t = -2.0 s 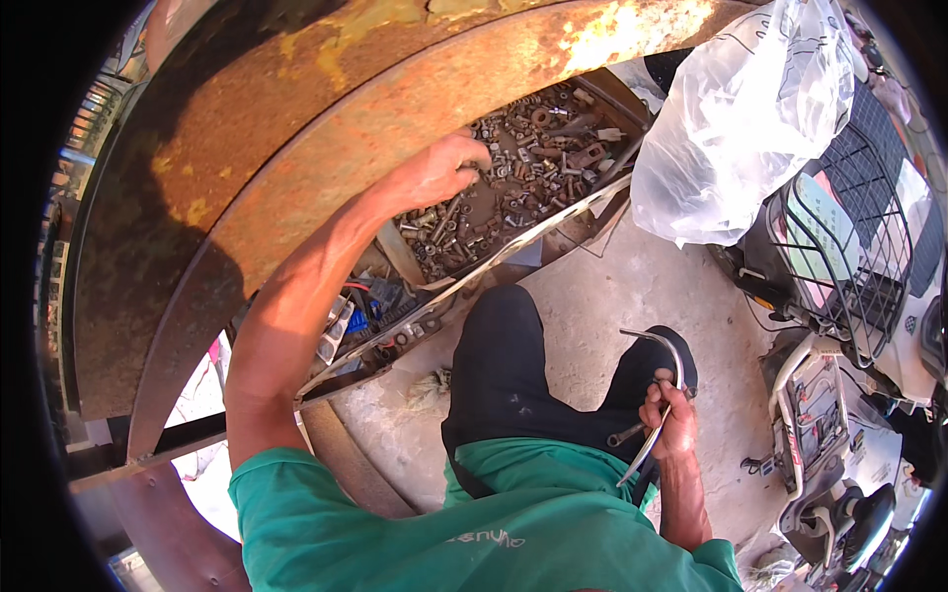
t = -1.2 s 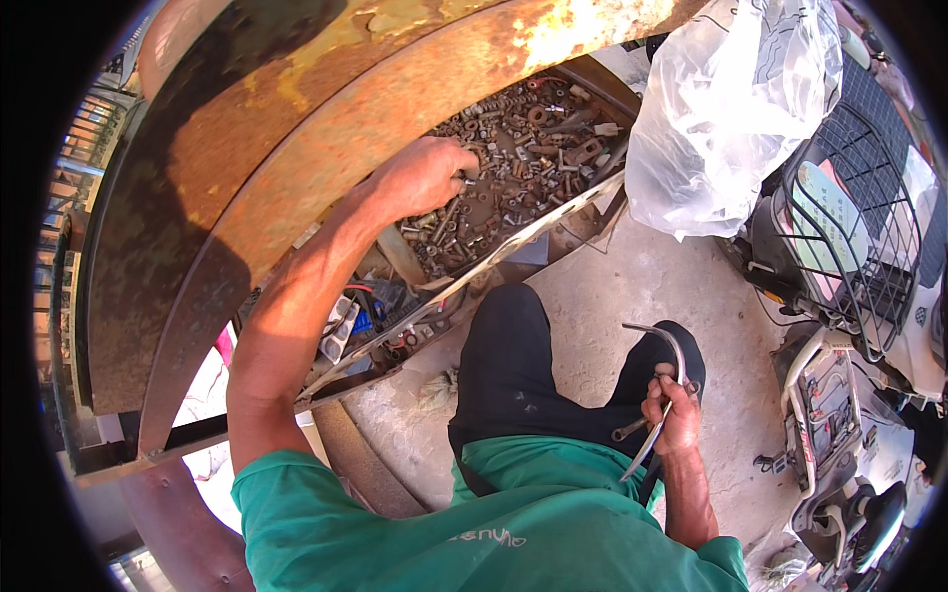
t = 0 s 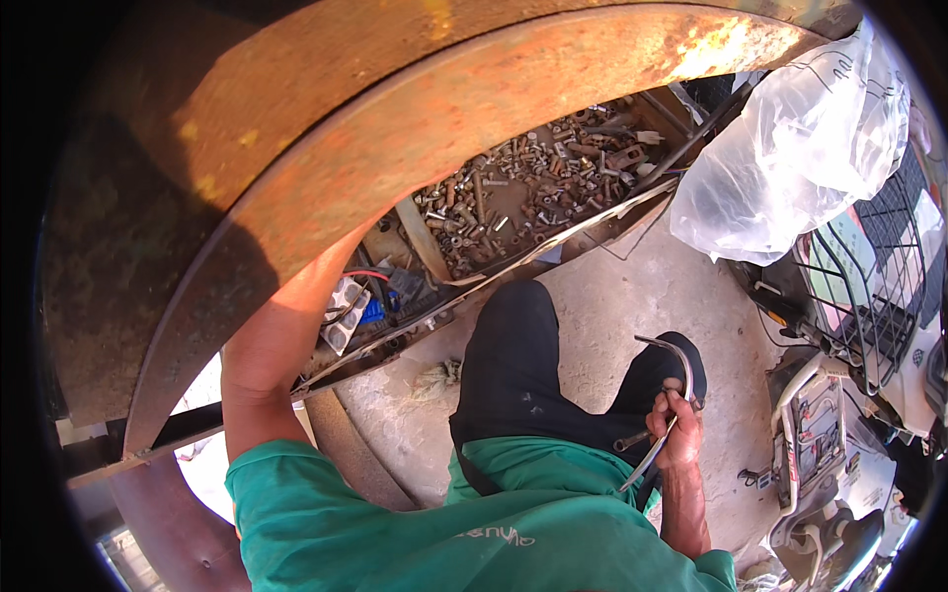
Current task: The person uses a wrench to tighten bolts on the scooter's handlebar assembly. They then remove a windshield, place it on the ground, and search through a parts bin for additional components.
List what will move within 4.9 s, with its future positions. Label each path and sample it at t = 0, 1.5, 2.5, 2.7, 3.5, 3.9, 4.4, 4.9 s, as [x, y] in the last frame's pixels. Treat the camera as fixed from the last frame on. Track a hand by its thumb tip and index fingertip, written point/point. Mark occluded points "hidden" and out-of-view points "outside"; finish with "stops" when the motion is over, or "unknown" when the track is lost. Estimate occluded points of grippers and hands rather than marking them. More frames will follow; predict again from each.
pile of rusty nuts and bolts: [526, 181] [545, 176] [527, 179] stops
left hand: [467, 144]/[474, 118] [561, 207]/[545, 161] [549, 86]/[546, 58] [547, 106]/[553, 83] [500, 96]/[499, 87] [516, 81]/[514, 77] [515, 78]/[515, 68] [505, 88]/[501, 74]

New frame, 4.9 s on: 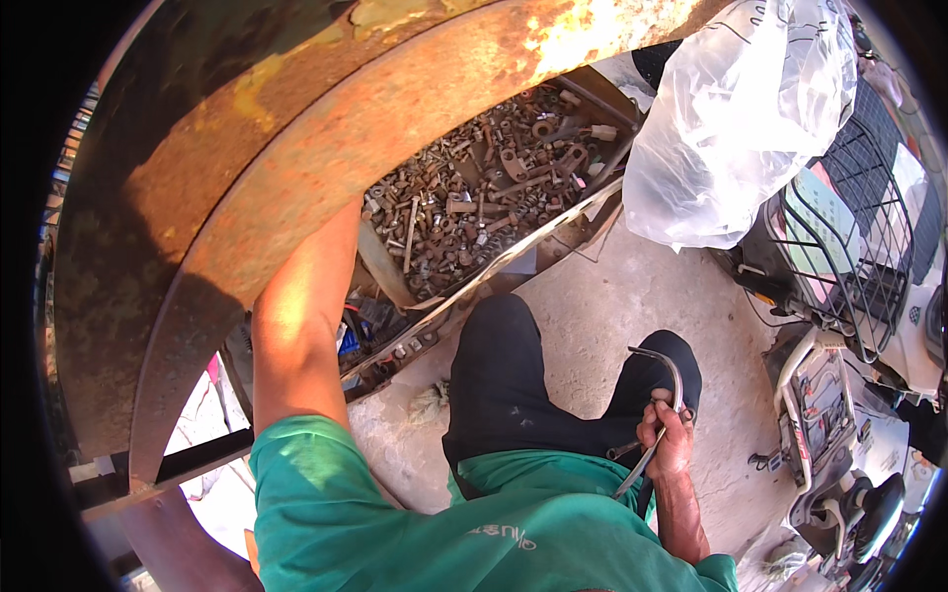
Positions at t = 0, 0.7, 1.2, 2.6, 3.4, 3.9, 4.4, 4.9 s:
curved metal bracket and wrench bunch: [673, 414] [672, 412] [687, 398] [685, 404] [685, 400] [686, 402] [654, 376] [628, 361]
pile of rusty nuts and bolts: [477, 194] [481, 198] [477, 199] [482, 204] [441, 209] [440, 210] [445, 221] [445, 221]
left hand: [458, 108]/[453, 95] [446, 234]/[449, 194] [429, 121]/[430, 101] [533, 211]/[557, 191] [397, 185]/[381, 179] [502, 106]/[504, 84] [519, 120]/[519, 93] [475, 121]/[478, 105]
right hand: [663, 404]/[656, 394] [664, 400]/[655, 390] [680, 383]/[673, 373] [682, 385]/[674, 376] [680, 382]/[672, 373] [681, 383]/[673, 374] [645, 340]/[633, 338] [608, 336]/[596, 335]

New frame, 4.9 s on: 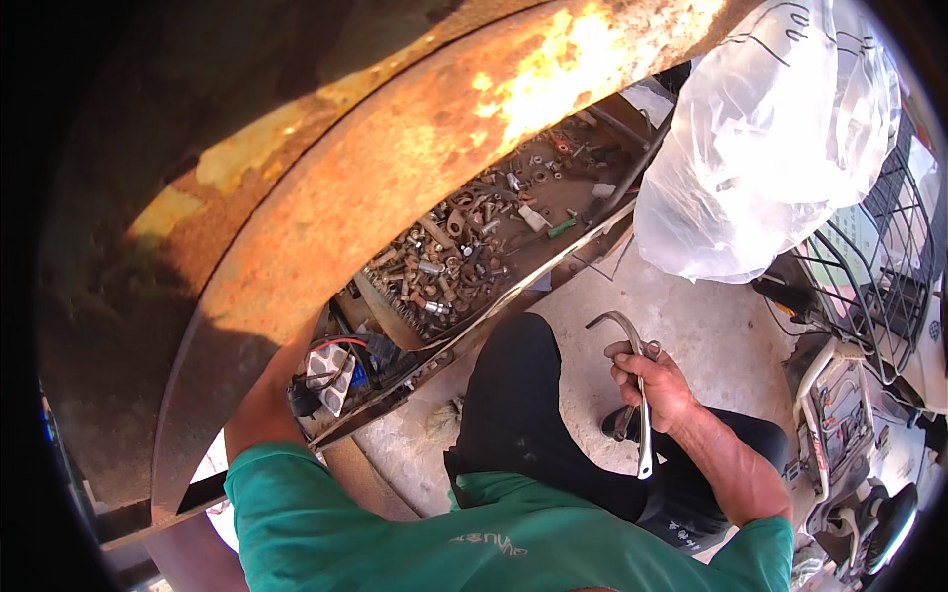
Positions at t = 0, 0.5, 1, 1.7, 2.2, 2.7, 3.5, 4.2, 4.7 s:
left hand: [477, 140]/[480, 122] [516, 146]/[513, 118] [480, 103]/[476, 90] [562, 243]/[575, 201] [452, 130]/[444, 115] [497, 202]/[495, 157] [458, 156]/[458, 134] [408, 139]/[414, 121] [455, 163]/[467, 143]
right hand: [622, 360]/[610, 358] [606, 366]/[597, 363] [603, 371]/[593, 367] [600, 373]/[592, 370] stops

